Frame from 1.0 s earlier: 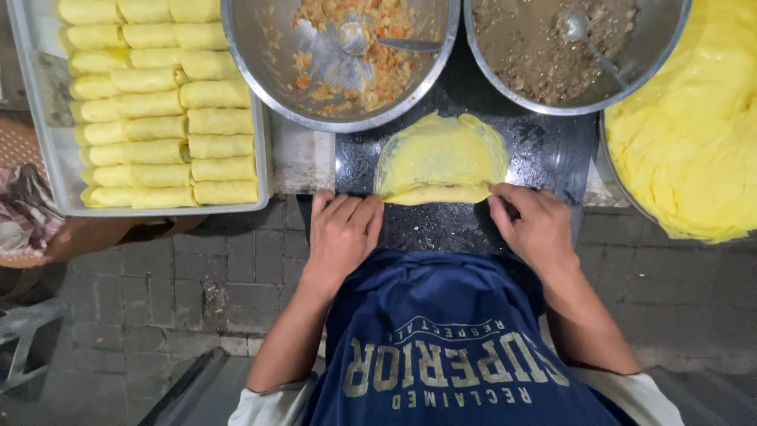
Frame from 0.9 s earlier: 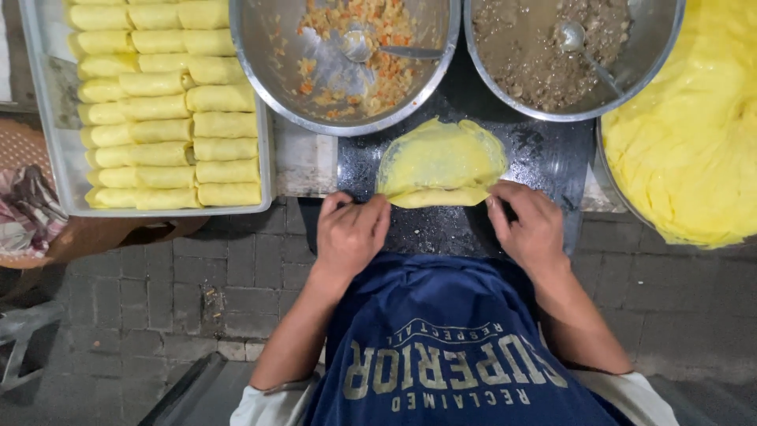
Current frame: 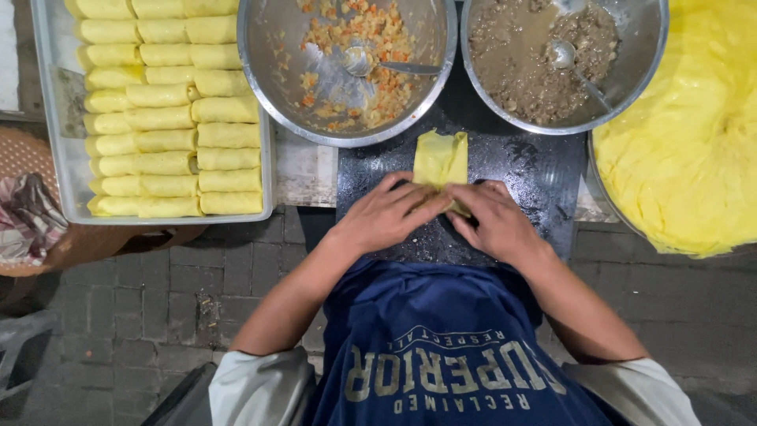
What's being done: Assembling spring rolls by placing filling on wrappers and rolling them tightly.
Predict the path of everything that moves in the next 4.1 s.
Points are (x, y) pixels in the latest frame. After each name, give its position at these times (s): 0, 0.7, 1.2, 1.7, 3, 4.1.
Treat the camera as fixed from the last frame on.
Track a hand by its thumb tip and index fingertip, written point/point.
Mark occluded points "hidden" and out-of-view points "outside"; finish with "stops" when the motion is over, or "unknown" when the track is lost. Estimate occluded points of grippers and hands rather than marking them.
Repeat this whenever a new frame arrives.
yellow spring roll wrapper with filling: (441, 169) (441, 174) (444, 162) (443, 156) (442, 153) (404, 229)
left hand: (429, 207)/(452, 195) (426, 203)/(426, 178) (433, 176)/(434, 154) (431, 155)/(434, 146) (435, 141)/(427, 121) (398, 248)/(392, 234)
right hand: (446, 212)/(447, 190) (454, 206)/(463, 183) (461, 162)/(469, 148) (458, 180)/(454, 163) (465, 143)/(463, 126) (416, 246)/(405, 211)

